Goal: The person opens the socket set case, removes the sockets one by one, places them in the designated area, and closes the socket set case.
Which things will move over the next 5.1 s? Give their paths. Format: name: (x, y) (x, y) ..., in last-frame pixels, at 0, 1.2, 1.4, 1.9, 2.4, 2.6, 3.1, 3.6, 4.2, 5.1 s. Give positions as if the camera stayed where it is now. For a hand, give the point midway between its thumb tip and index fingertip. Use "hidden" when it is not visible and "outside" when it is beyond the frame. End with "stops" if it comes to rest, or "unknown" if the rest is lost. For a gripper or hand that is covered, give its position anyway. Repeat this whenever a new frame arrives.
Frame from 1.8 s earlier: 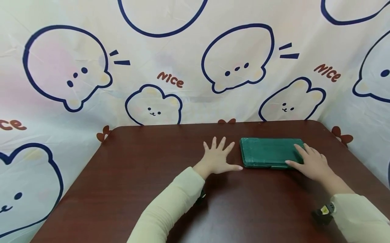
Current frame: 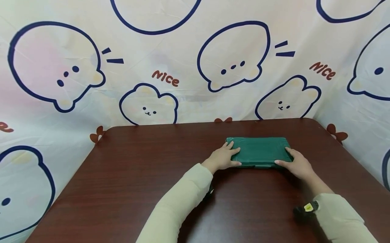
green plastic socket set case: (259, 153) (223, 161) (218, 163) (212, 166) stops
right hand: (277, 153) (240, 161) (235, 162) unknown

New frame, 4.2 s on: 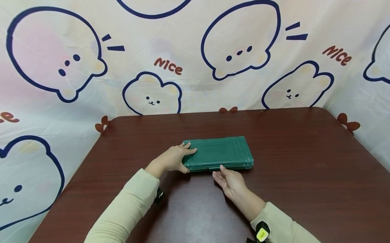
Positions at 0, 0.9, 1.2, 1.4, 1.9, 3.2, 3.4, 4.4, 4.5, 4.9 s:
green plastic socket set case: (217, 155) (217, 156) (217, 158) (217, 158) (215, 162) (214, 163) (214, 163) (210, 162) (210, 162) (210, 165)
left hand: (190, 160) (190, 162) (189, 161) (188, 161) (185, 163) (179, 171) (179, 173) (184, 178) stops
right hand: (216, 166) (217, 175) (222, 175) (230, 169) (236, 167) (237, 137) (238, 132) (234, 125) (233, 125) (231, 132)

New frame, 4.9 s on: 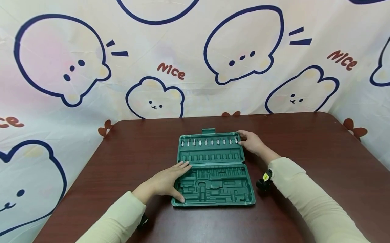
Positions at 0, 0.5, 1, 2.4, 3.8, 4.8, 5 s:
small silver bit socket: (236, 141) (236, 141) (237, 142) (242, 142) (263, 156) stops
right hand: (233, 137) (233, 141) (232, 142) (240, 137) (257, 152) (257, 150) (254, 148)

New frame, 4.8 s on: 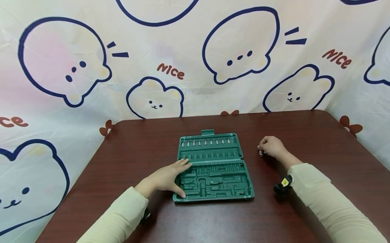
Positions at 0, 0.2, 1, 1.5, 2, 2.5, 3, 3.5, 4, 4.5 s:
small silver bit socket: (229, 141) (229, 141) (229, 141) (229, 141) (229, 141) (228, 141) (229, 140) (235, 135) (250, 139) (262, 145)
right hand: (255, 147) (253, 146) (230, 137) (225, 135) (225, 138) (224, 136) (224, 136) (232, 131) (246, 134) (259, 140)

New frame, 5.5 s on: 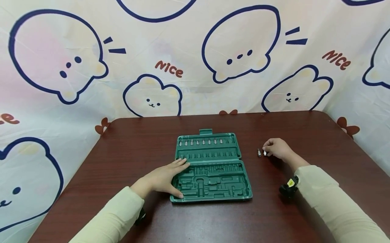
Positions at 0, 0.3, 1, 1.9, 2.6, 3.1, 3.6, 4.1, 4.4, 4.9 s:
small silver bit socket: (221, 141) (221, 141) (221, 141) (221, 141) (221, 141) (221, 141) (221, 141) (227, 136) (235, 135) (258, 141)
right hand: (259, 148) (259, 149) (260, 148) (233, 139) (218, 136) (217, 136) (216, 137) (224, 130) (233, 130) (255, 136)

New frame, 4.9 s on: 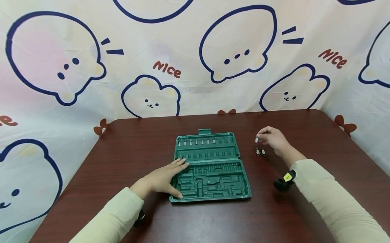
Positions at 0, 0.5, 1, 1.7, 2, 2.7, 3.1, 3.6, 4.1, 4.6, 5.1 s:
small silver bit socket: (257, 140) (268, 149) stops
right hand: (254, 134) (263, 143) (264, 147) (263, 148) (264, 145) (237, 137) (223, 135) (212, 135) (211, 138) stops

